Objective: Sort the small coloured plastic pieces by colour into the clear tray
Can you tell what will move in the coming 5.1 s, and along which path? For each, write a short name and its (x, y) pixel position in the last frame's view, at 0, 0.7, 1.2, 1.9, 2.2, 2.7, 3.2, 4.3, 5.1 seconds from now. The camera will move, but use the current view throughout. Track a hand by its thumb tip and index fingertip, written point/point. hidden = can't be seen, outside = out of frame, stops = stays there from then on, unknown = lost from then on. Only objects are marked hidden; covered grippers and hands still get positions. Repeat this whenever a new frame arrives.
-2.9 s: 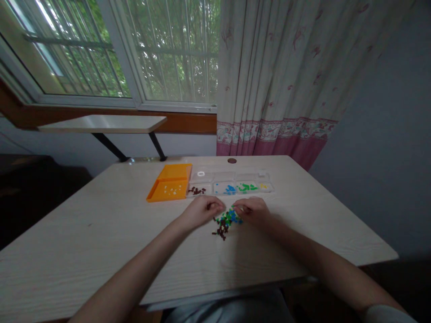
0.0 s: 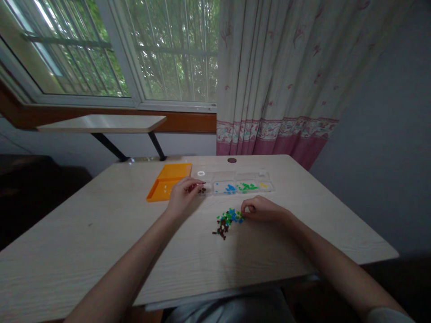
small green plastic piece: hidden hidden (229, 212) (232, 205) (239, 197) (252, 184) (249, 187) hidden hidden
small green plastic piece: hidden hidden hidden hidden hidden hidden (218, 215) (228, 209) (246, 188)
left hand: (201, 186)/(203, 185) (217, 203)/(220, 202) (226, 214)/(228, 213) (223, 213)/(223, 212) (217, 216)/(218, 218) (216, 213)/(216, 216) (213, 213)/(219, 215) (220, 213)/(223, 216) (216, 219)/(217, 222)
right hand: (246, 215)/(244, 215) (234, 211)/(237, 212) (231, 211)/(231, 213) (236, 207)/(234, 204) (242, 199)/(241, 196) (254, 185)/(254, 184) (252, 188)/(250, 188) (232, 212)/(229, 210) (248, 192)/(246, 188)

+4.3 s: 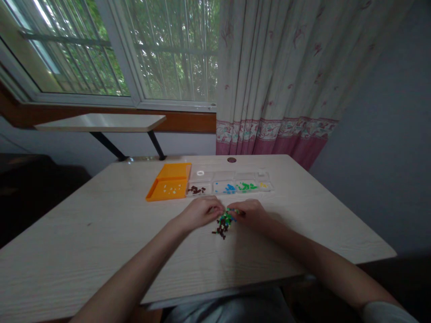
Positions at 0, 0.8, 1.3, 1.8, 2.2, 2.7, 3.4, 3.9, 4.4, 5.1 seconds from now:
small green plastic piece: (227, 209) (246, 188) hidden hidden hidden hidden hidden hidden hidden hidden
small brown plastic piece: hidden hidden (221, 208) (226, 206) (227, 208) (218, 195) (194, 187) hidden hidden hidden
small blue plastic piece: hidden hidden hidden hidden hidden hidden hidden (231, 211) (224, 201) (219, 192)
left hand: (220, 213)/(222, 215) (215, 218)/(216, 222) (218, 207)/(219, 211) (224, 208)/(224, 211) (225, 210)/(227, 211) (217, 199)/(218, 198) (194, 187)/(193, 187) (224, 209)/(226, 208) (220, 203)/(224, 201) (215, 195)/(217, 192)
right hand: (232, 212)/(229, 210) (248, 191)/(245, 188) (256, 183)/(254, 180) (229, 213)/(227, 209) (230, 211)/(228, 210) (243, 220)/(239, 220) (243, 223)/(237, 222) (235, 213)/(234, 211) (236, 211)/(234, 210) (240, 218)/(232, 216)

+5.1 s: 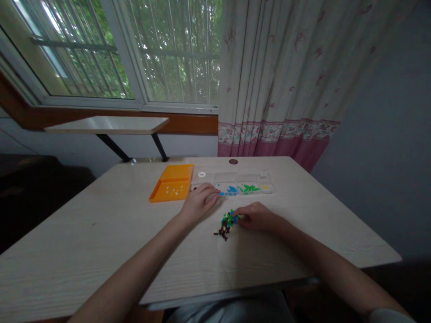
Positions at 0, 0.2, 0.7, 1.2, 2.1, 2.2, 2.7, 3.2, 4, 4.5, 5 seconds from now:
small blue plastic piece: hidden hidden hidden (233, 210) (231, 206) (231, 208) (243, 194) (237, 186) hidden hidden hidden
left hand: (217, 196)/(220, 193) (218, 190)/(219, 189) (219, 198)/(220, 198) (228, 212)/(231, 207) (227, 208)/(229, 207) (227, 209)/(229, 207) (221, 218)/(221, 219) (219, 214)/(221, 216) (223, 212)/(225, 212) stops
right hand: (242, 220)/(234, 218) (241, 221)/(234, 218) (237, 218)/(234, 213) (235, 212)/(232, 210) (232, 210)/(231, 207) (232, 211)/(231, 207) (244, 197)/(243, 193) (240, 188)/(239, 185) (229, 214)/(229, 211) (230, 213)/(230, 211) (232, 211)/(231, 207)

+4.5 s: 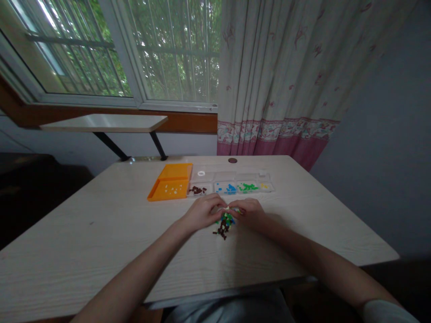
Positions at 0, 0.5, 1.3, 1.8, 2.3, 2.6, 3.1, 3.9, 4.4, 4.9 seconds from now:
small white plastic piece: (227, 207) (227, 207) (188, 182) (169, 186) hidden hidden hidden hidden hidden hidden
small green plastic piece: hidden hidden hidden hidden hidden (232, 210) (231, 207) (244, 193) hidden hidden
left hand: (223, 211)/(226, 209) (224, 209)/(225, 209) (188, 186)/(188, 186) (169, 187)/(166, 189) (212, 200)/(214, 200) (228, 214)/(229, 215) (229, 211)/(230, 213) (215, 225)/(215, 223) (220, 215)/(220, 219) (225, 207)/(225, 209)
right hand: (228, 211)/(229, 209) (231, 210)/(230, 206) (248, 220)/(244, 219) (249, 219)/(244, 218) (239, 211)/(238, 209) (235, 212)/(234, 210) (234, 210)/(231, 207) (247, 195)/(245, 194) (256, 182)/(254, 177) (228, 212)/(227, 209)

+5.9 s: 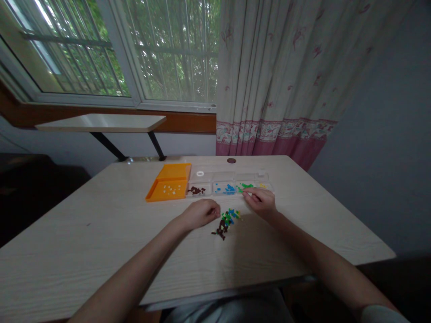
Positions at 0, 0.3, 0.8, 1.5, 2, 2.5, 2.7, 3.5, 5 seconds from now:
small green plastic piece: (243, 191) (246, 187) (249, 183) hidden hidden hidden hidden hidden hidden
small blue plastic piece: hidden hidden hidden (227, 207) (238, 192) (235, 186) (228, 182) hidden hidden
left hand: (218, 215)/(218, 218) (216, 216)/(218, 218) (217, 212)/(218, 214) (223, 210)/(223, 209) (220, 215)/(224, 215) (219, 211)/(220, 213) (218, 207)/(220, 209) (223, 205)/(224, 208) (224, 207)/(224, 207)
right hand: (245, 194)/(243, 193) (248, 189)/(246, 188) (250, 185)/(250, 185) (232, 208)/(231, 208) (242, 195)/(239, 194) (237, 187)/(236, 186) (231, 182)/(229, 181) (227, 208)/(224, 204) (235, 199)/(233, 197)

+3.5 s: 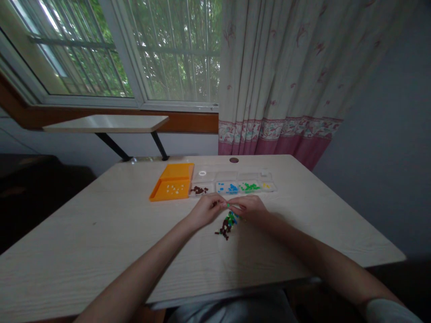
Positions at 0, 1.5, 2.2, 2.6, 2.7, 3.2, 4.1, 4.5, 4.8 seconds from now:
small white plastic piece: hidden hidden (229, 205) (229, 203) (226, 200) (222, 195) hidden hidden hidden
small yellow plastic piece: hidden hidden hidden hidden hidden hidden (240, 207) (230, 204) (230, 205)
left hand: (226, 204)/(227, 208) (227, 207)/(227, 207) (227, 205)/(227, 207) (224, 204)/(226, 204) (223, 201)/(224, 201) (219, 196)/(220, 196) (178, 184)/(178, 184) (227, 206)/(228, 206) (228, 206)/(228, 208)
right hand: (231, 207)/(227, 204) (238, 198)/(237, 197) (231, 207)/(230, 206) (235, 206)/(234, 206) (240, 207)/(238, 208) (245, 213)/(242, 212) (242, 206)/(242, 207) (231, 204)/(232, 207) (231, 206)/(230, 206)

